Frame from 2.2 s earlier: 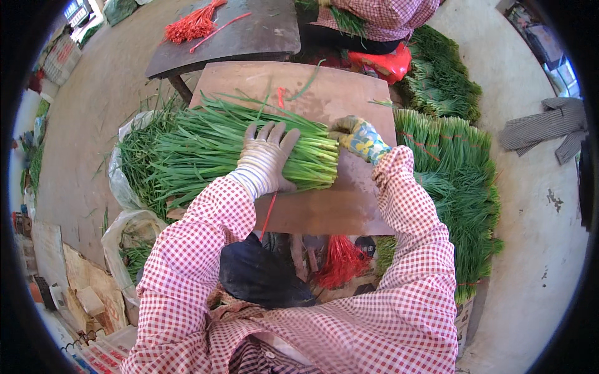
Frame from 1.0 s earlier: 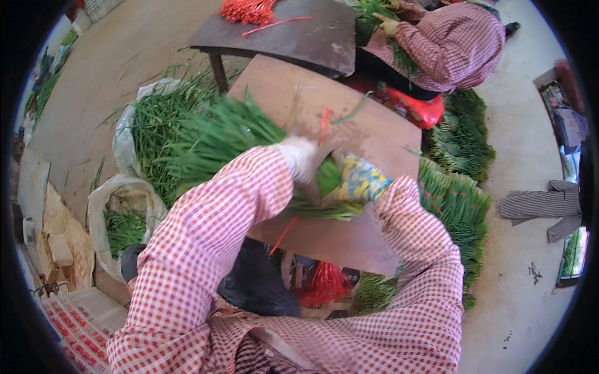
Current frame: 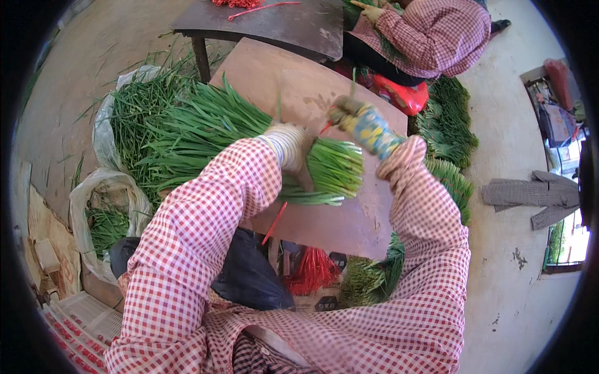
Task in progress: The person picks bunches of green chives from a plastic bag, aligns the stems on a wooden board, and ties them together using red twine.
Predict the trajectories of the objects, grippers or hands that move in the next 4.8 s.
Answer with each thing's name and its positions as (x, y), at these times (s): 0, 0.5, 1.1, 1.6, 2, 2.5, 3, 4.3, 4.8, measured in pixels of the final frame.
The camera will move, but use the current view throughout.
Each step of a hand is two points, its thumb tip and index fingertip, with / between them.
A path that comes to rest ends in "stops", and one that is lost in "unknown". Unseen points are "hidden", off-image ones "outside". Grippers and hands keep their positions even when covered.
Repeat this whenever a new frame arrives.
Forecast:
large bunch of green chives: (248, 138) (247, 139) (245, 136) (248, 139) (242, 142) (243, 142) (242, 142) (242, 152) (246, 158)
red twine strand: (320, 133) (307, 146) (313, 140) (324, 166) (321, 145) (315, 172) (313, 173) (308, 185) (308, 178)
left hand: (304, 189)/(309, 140) (303, 181)/(314, 141) (306, 185)/(313, 137) (308, 188)/(319, 134) (311, 188)/(319, 137) (313, 189)/(321, 140) (314, 191)/(319, 139) (303, 193)/(322, 140) (238, 207)/(240, 180)
right hand: (331, 114)/(330, 114) (295, 222)/(288, 205) (283, 236)/(282, 227) (332, 150)/(341, 129) (329, 152)/(338, 132) (327, 143)/(335, 134) (323, 142)/(326, 139) (299, 234)/(298, 231) (311, 211)/(311, 205)

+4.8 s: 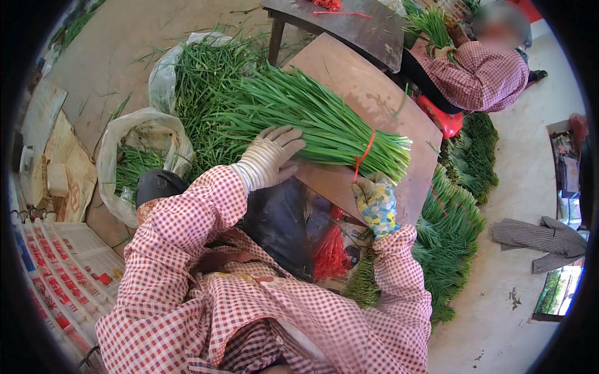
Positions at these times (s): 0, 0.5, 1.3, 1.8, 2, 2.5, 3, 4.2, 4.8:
large bunch of green chives: (314, 126) (316, 129) (334, 139) (333, 158) (324, 151) (333, 154) (396, 104) (316, 129) (338, 140)
red twine strand: (366, 152) (370, 151) (366, 176) (362, 190) (344, 195) hidden hidden hidden (343, 175)
left hand: (293, 167)/(303, 143) (289, 119)/(278, 108) (182, 126)/(184, 113) (345, 214)/(344, 209) (353, 224)/(341, 195) (348, 228)/(341, 197) (353, 135)/(369, 136) (343, 169)/(361, 141) (350, 180)/(380, 152)
right hand: (355, 188)/(356, 183) (344, 183)/(341, 179) (403, 133)/(400, 140) (360, 173)/(360, 169) (351, 168)/(356, 176) (336, 203)/(344, 178) (340, 163)/(367, 131) (373, 155)/(365, 144) (331, 231)/(329, 216)

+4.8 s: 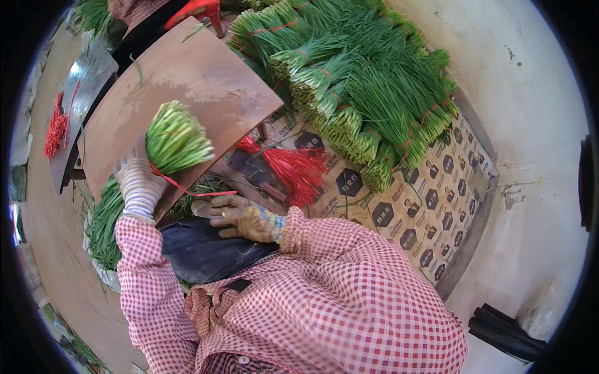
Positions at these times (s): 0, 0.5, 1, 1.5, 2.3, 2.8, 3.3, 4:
large bunch of green chives: (145, 168) (362, 101) (386, 102) (386, 102) (386, 102) (386, 102) hidden hidden
red twine strand: (168, 180) (424, 128) (405, 122) (405, 122) (405, 122) hidden hidden hidden
red twine strand: hidden hidden hidden hidden hidden (164, 159) (171, 149) hidden
large translucent plastic bag: (166, 320) (166, 320) (166, 320) (166, 320) (166, 320) (166, 320) (166, 320) (175, 310)
left hand: (174, 171)/(151, 130) (277, 167)/(294, 119) (230, 149)/(236, 104) (237, 138)/(247, 99) (215, 140)/(204, 116) (142, 287)/(125, 286) (231, 352)/(223, 354) (223, 297)/(211, 299)
right hand: (221, 211)/(210, 203) (432, 136)/(410, 114) (307, 221)/(303, 222) (316, 203)/(316, 203) (365, 213)/(364, 207) (145, 83)/(144, 78) (142, 148)/(128, 135) (202, 283)/(200, 283)

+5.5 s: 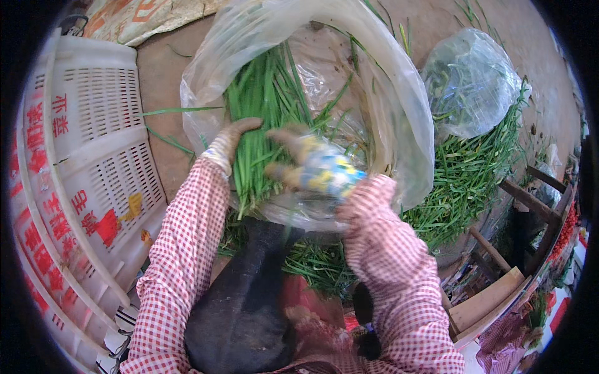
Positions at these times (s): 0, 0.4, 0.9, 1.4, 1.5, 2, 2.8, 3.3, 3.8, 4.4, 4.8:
smaller bunch of green chives: (265, 122) (265, 124) (262, 124) (263, 114) (266, 116) (305, 119) (317, 136) (354, 167) (282, 160) (371, 167) (425, 199)
large translucent plastic bag: (309, 112) (309, 112) (309, 112) (309, 112) (309, 112) (309, 112) (309, 112) (309, 112) (309, 112) (309, 112) (322, 123)
left hand: (259, 120)/(264, 120) (249, 133)/(241, 117) (253, 142)/(263, 135) (262, 118)/(271, 115) (268, 119)/(279, 114) (316, 138)/(316, 132) (315, 129)/(310, 122) (359, 176)/(368, 157) (302, 194)/(306, 155) (374, 200)/(376, 189) (228, 137)/(208, 125)
right hand: (279, 159)/(288, 128) (308, 142)/(324, 123) (289, 165)/(294, 151) (289, 132)/(279, 131) (286, 143)/(280, 131) (318, 176)/(318, 152) (321, 144)/(341, 119) (342, 207)/(356, 155) (308, 223)/(321, 154) (337, 199)/(338, 168) (408, 198)/(426, 162)

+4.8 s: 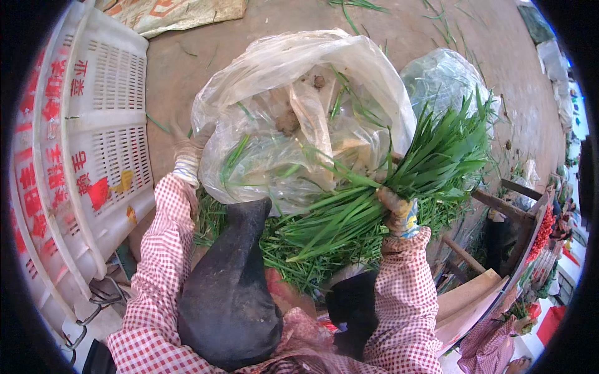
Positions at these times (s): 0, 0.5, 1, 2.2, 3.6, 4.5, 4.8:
smaller bunch of green chives: (388, 187) (443, 340) (419, 324) (427, 334) (417, 292) (423, 257) (429, 283)
large translucent plastic bag: (301, 123) (369, 96) (420, 204) (411, 221) (550, 207) (440, 259) hidden
left hand: (220, 130)/(203, 119) outside (382, 272)/(393, 240) (366, 252)/(377, 248) unknown
right hand: (374, 188)/(390, 158) (439, 329)/(451, 327) (420, 322)/(437, 306) (428, 325)/(432, 310) (429, 291)/(429, 278) (433, 261)/(435, 242) (440, 292)/(439, 266)

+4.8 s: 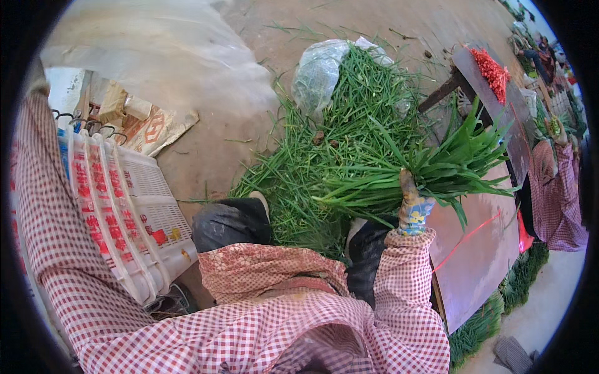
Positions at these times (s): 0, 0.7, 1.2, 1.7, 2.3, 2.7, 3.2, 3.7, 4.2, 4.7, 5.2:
smaller bunch of green chives: (412, 182) (292, 218) (261, 243) (293, 259) (299, 259) (293, 256) (274, 257) (279, 253) (281, 254) (283, 256) (284, 251)
large translucent plastic bag: (173, 61) (206, 77) stops
left hand: (107, 80)/(103, 79) (297, 192)/(328, 205) (250, 285)/(270, 251) (279, 308)/(292, 283) (300, 291)/(308, 274) (286, 297)/(298, 274) (265, 295)/(278, 267) (279, 302)/(283, 271) (284, 297)/(288, 267) (280, 295)/(289, 268) (284, 298)/(287, 264)
right hand: (428, 182)/(408, 165) (288, 231)/(266, 221) (277, 319)/(274, 308) (356, 217)/(325, 189) (318, 210)/(317, 173) (320, 157)/(319, 152) (309, 255)/(325, 214) (333, 208)/(332, 200) (297, 263)/(295, 241) (324, 201)/(315, 191) (333, 174)/(334, 165)

